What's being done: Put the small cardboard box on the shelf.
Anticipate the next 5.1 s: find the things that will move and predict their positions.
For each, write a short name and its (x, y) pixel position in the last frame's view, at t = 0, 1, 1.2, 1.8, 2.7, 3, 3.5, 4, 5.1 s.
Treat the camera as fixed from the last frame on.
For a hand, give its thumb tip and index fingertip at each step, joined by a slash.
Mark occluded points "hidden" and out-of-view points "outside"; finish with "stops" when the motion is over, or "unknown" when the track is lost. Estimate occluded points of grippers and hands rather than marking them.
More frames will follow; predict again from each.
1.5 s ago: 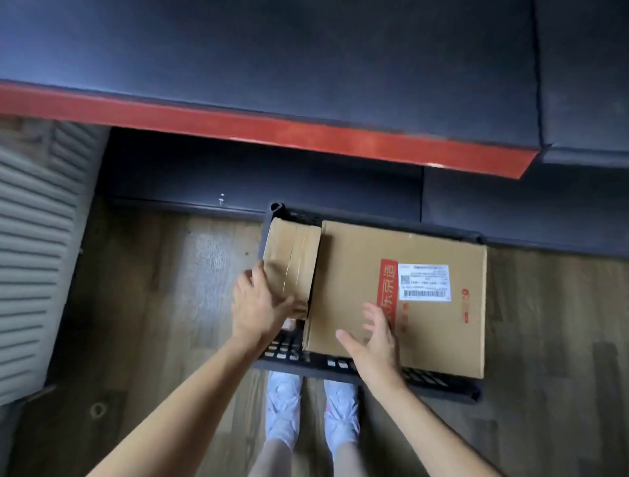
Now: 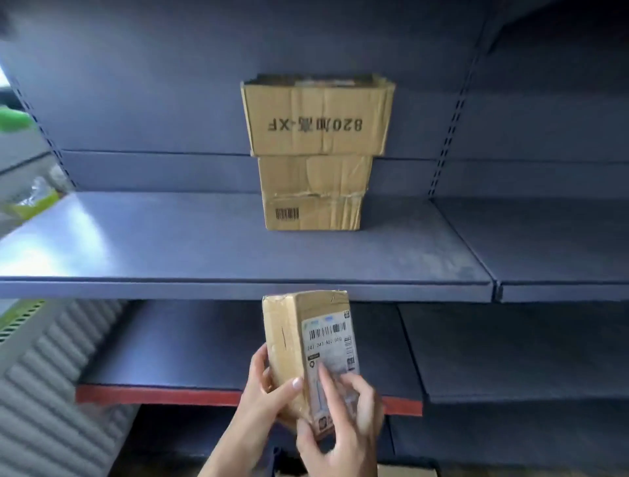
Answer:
small narrow cardboard box with white labels: (311, 356) (306, 202) (295, 231) (311, 286) (523, 323) (518, 322) (500, 286) (453, 228) (406, 190)
left hand: (307, 400)/(287, 344) (265, 222)/(287, 189) (258, 263)/(283, 217) (281, 323)/(279, 249) (531, 345)/(447, 289) (552, 340)/(446, 291) (492, 271)/(453, 266) (453, 253)/(446, 235) (412, 197)/(403, 190)
right hand: (298, 433)/(308, 369) (332, 263)/(329, 200) (321, 287)/(319, 226) (344, 329)/(336, 281) (595, 343)/(549, 324) (557, 330)/(535, 319) (532, 291)/(516, 293) (472, 226)/(460, 231) (420, 182)/(411, 195)

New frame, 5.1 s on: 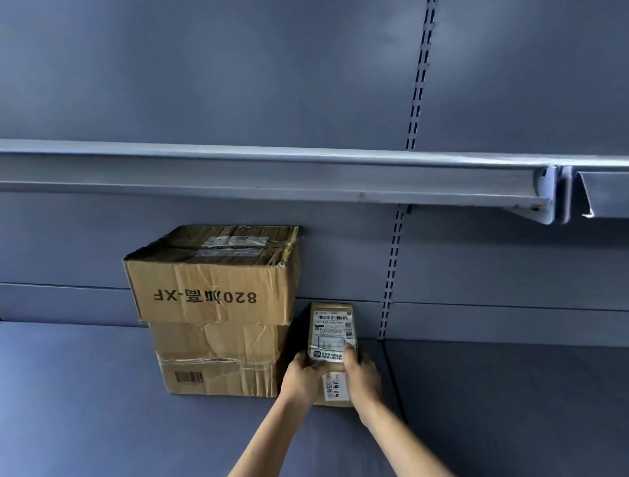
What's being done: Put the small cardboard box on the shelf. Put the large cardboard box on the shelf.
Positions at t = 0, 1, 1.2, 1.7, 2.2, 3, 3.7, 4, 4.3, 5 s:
small narrow cardboard box with white labels: (332, 352) (332, 367) (332, 367) (332, 367) (332, 367) (332, 367) (332, 367) (332, 367) hidden hidden
left hand: (333, 367)/(328, 352) outside outside outside outside outside outside outside unknown
right hand: (348, 344)/(343, 353) outside outside outside outside outside outside unknown

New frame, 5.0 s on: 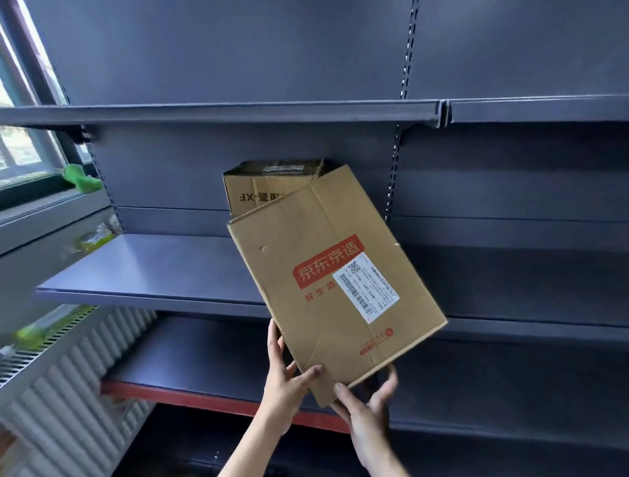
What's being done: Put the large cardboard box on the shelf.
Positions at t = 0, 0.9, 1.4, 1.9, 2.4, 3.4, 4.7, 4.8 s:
large flat cardboard box with red logo: (334, 280) (350, 292) (336, 306) (329, 318) (335, 298) (325, 311) (390, 363) (410, 358)
left hand: (322, 368)/(281, 315) (300, 336)/(292, 302) (285, 358)/(266, 343) (277, 390)/(263, 351) (265, 362)/(251, 316) (262, 412)/(256, 351) unknown
right hand: (332, 391)/(374, 354) (419, 332)/(436, 325) (388, 356)/(409, 330) (373, 388)/(397, 356) (380, 395)/(377, 355) (439, 351)/(454, 322) (489, 442)/(511, 408) (511, 433)/(537, 400)

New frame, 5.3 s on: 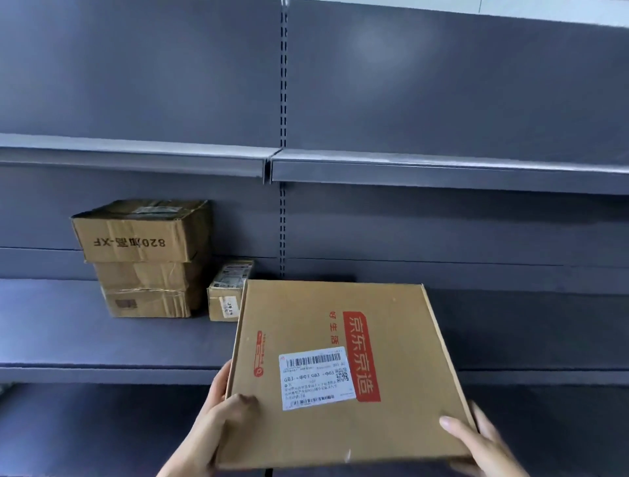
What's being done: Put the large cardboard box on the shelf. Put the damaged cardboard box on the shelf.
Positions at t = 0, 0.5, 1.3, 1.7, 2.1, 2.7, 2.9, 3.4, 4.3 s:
large flat cardboard box with red logo: (344, 369) (354, 323) (347, 300) (344, 297) (347, 299) stops
left hand: (259, 417)/(262, 365) (277, 342)/(278, 315) (288, 294)/(291, 297) (287, 292)/(289, 295) (285, 292)/(280, 290) (260, 372)/(239, 344) (204, 426)/(190, 390) outside outside
right hand: (437, 419)/(439, 400) (430, 347)/(440, 337) (403, 298)/(412, 303) (401, 296)/(409, 300) (402, 295)/(412, 301) (360, 373)/(391, 358) (308, 430)/(344, 411) outside outside

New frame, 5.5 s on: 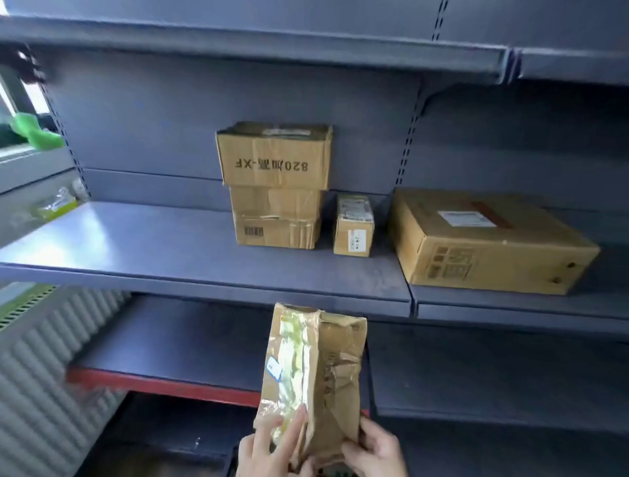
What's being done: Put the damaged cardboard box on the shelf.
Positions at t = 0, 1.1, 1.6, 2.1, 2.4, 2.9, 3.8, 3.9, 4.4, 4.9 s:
crumpled cardboard box with yellowish tape: (313, 384) (396, 212) (354, 178) (357, 209) (370, 227) (367, 270) (346, 325) (337, 328) (289, 338) (255, 325)
left hand: outside/(327, 430) (341, 238)/(331, 189) (320, 242)/(325, 203) (322, 266)/(324, 231) (335, 283)/(343, 254) (338, 305)/(348, 293) (316, 364)/(327, 347) (306, 368)/(318, 349) (267, 392)/(270, 360) (231, 375)/(239, 351)
right hand: (338, 457)/(332, 420) (422, 307)/(412, 273) (412, 272)/(400, 234) (410, 264)/(395, 224) (396, 302)/(394, 256) (391, 314)/(391, 283) (368, 365)/(383, 329) (359, 366)/(376, 331) (318, 367)/(339, 335) (282, 358)/(307, 325)

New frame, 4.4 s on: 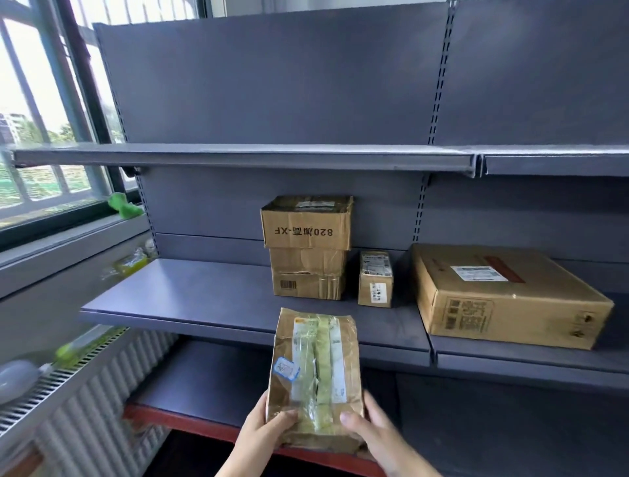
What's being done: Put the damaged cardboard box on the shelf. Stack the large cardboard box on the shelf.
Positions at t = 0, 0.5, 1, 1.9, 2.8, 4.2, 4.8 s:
crumpled cardboard box with yellowish tape: (316, 378) (289, 366) (209, 326) (218, 282) (239, 264) (240, 270) (240, 270)
left hand: (298, 421)/(301, 396) (269, 408)/(276, 387) (188, 354)/(194, 340) (205, 288)/(208, 286) (223, 264)/(229, 264) (290, 409)/(279, 383) outside
right hand: (339, 405)/(358, 379) (310, 395)/(331, 370) (227, 351)/(249, 333) (224, 291)/(240, 280) (246, 270)/(268, 265) (359, 401)/(373, 375) outside

